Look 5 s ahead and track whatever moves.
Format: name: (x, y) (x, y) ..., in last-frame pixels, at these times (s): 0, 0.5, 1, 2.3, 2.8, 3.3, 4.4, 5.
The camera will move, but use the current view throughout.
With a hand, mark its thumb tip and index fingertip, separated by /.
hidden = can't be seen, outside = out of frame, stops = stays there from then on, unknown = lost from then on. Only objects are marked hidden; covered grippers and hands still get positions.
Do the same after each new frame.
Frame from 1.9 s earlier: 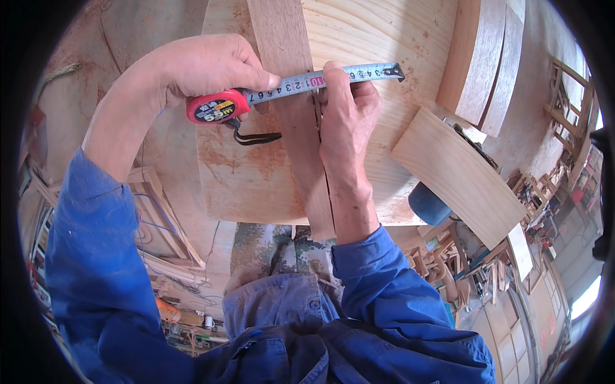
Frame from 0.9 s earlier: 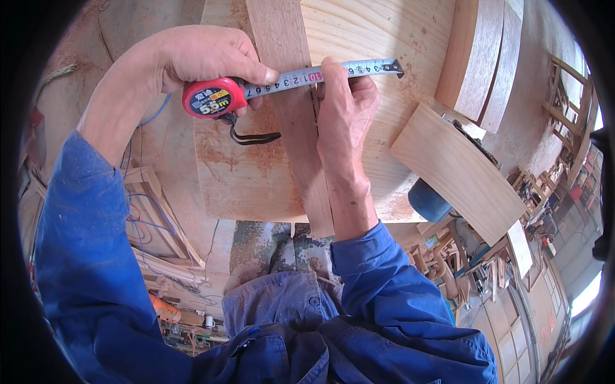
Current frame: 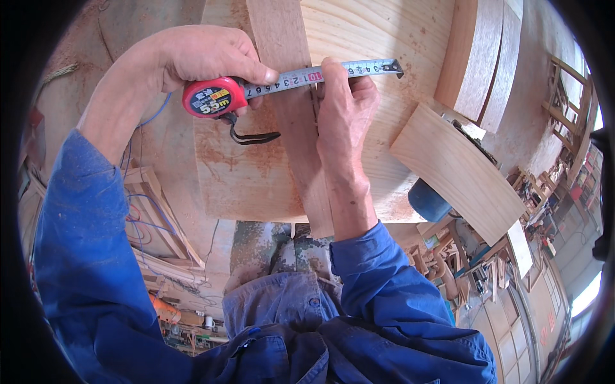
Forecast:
red tape measure: (214, 98) (218, 97) (215, 96) (212, 94) (213, 95) (212, 95) (211, 95) (221, 148)
left hand: (282, 77)/(249, 105) (282, 77)/(250, 101) (283, 79)/(251, 104) (277, 77)/(249, 104) (279, 77)/(251, 104) (278, 77)/(250, 104) (275, 78)/(248, 103) (277, 128)/(254, 149)
right hand: (333, 60)/(320, 86) (335, 56)/(323, 82) (329, 79)/(322, 95) unknown

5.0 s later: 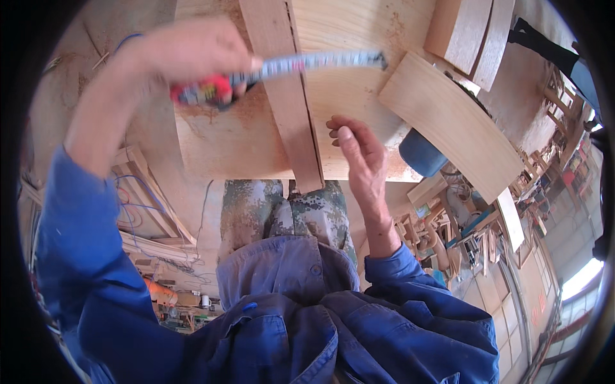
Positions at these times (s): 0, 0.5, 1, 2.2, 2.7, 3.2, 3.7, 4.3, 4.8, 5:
red tape measure: (204, 91) (235, 148) (235, 145) (236, 141) (236, 137) (236, 133) stops
left hand: (262, 68)/(238, 91) (274, 120)/(241, 141) (275, 116)/(248, 136) (280, 114)/(247, 136) (282, 112)/(243, 131) (288, 112)/(254, 134) stops
right hand: (340, 132)/(336, 121) (333, 109)/(321, 115) (330, 104)/(323, 112) (331, 96)/(320, 109) (335, 92)/(324, 107) (336, 91)/(322, 109) (336, 91)/(323, 116) (336, 91)/(323, 118) (336, 89)/(323, 116) (332, 90)/(323, 112)

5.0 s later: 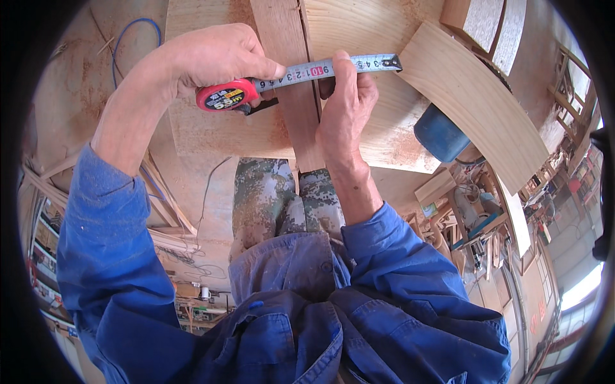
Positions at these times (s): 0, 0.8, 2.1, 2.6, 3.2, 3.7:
right hand: (341, 53)/(330, 78) (345, 53)/(329, 83) (347, 53)/(333, 84) (337, 56)/(327, 71) (321, 71)/(321, 65) (331, 111)/(336, 100)

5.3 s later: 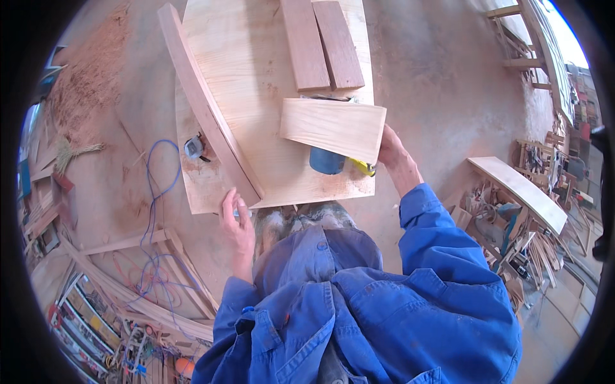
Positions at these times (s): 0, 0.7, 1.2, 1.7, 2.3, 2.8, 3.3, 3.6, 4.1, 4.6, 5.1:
blue circular saw with wooden base board: (332, 140) (293, 153) (303, 135) (301, 141) (367, 172) (385, 177) (322, 121) (310, 116) (308, 115) stops
longer reddish wooden block: (305, 43) (305, 43) (305, 43) (305, 43) (295, 29) (291, 55) stops
yellow-handled screwdriver: (361, 166) (361, 166) (361, 166) (361, 166) (361, 166) (361, 166) (361, 166) (361, 166) (361, 166) (351, 160) (380, 209)
left hand: (239, 202)/(234, 191) (280, 206)/(277, 203) (292, 194)/(293, 183) (305, 204)/(309, 198) (322, 72)/(290, 44) (312, 119)/(282, 91) (268, 165)/(264, 158) (270, 165)/(266, 158) (272, 148)/(262, 131) (275, 148)/(265, 128) (290, 171)/(292, 174)
right hand: (367, 117)/(356, 119) (321, 156)/(320, 160) (295, 152)/(318, 142) (288, 144)/(294, 140) (371, 194)/(375, 181) (390, 200)/(392, 184) (314, 142)/(319, 135) (298, 135)/(305, 132) (294, 136)/(303, 129) (352, 171)/(361, 163) (387, 222)/(389, 209)

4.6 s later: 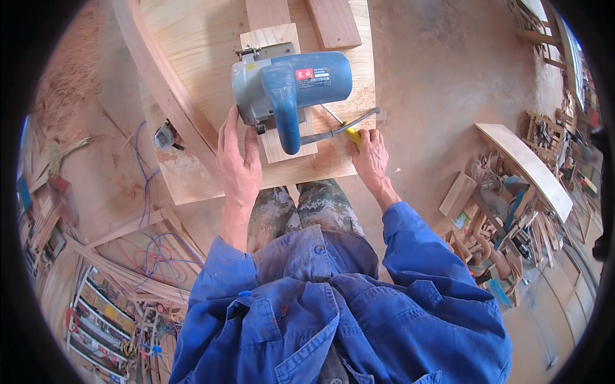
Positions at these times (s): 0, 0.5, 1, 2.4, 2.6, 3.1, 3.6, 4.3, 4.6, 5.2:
blue circular saw with wooden base board: (286, 86) (286, 86) (285, 88) (292, 86) (291, 89) (334, 85) (351, 76) (274, 98) (258, 103) (264, 105)
yellow-handled screwdriver: (349, 131) (381, 195) (338, 149) (339, 140) (335, 136) (369, 129) (389, 120) hidden hidden hidden
left hand: (251, 130)/(236, 108) (273, 154)/(276, 155) (292, 129)/(304, 123) (296, 121)/(306, 112) (297, 122)/(307, 113) (332, 119)/(346, 118) (347, 110)/(355, 109) (291, 127)/(282, 121) (281, 127)/(273, 123) (285, 125)/(288, 116)
right hand: (350, 144)/(361, 134) (389, 211)/(391, 194) (350, 168)/(350, 148) (351, 157)/(350, 153) (348, 151)/(348, 152) (380, 139)/(381, 142) (385, 102)/(398, 109) (304, 123)/(316, 103) (289, 119)/(304, 97) (281, 123)/(285, 105)

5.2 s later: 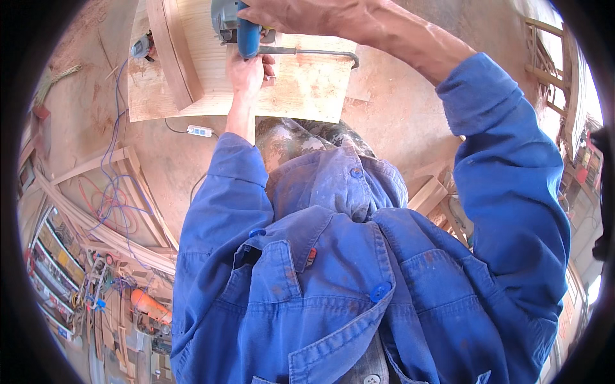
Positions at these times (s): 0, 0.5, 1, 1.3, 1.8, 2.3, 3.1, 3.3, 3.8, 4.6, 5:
blue circular saw with wooden base board: (244, 23) (241, 22) (245, 20) (243, 20) (245, 18) (248, 18) (263, 11) (264, 9) (256, 11) (253, 13) (262, 8)
yellow-handled screwdriver: hidden (262, 14) (275, 14) (267, 17) (281, 6) (287, 12) (273, 27) (265, 29) (269, 24) (288, 19) (427, 38)
left hand: (260, 53)/(266, 45) (256, 54)/(261, 41) (258, 51)/(264, 42) (256, 52)/(262, 44) (264, 49)/(267, 44) (268, 41)/(269, 39) (269, 41)/(268, 43) (268, 42)/(266, 40) (267, 39)/(264, 40) (267, 48)/(264, 46) (242, 66)/(243, 63)
right hand: (250, 12)/outside (265, 18)/outside (266, 15)/outside (261, 20)/outside (274, 6)/outside (274, 18)/(281, 1) (269, 35)/(272, 15) (265, 38)/(266, 15) (265, 26)/(276, 7) (309, 5)/outside (441, 68)/(428, 49)

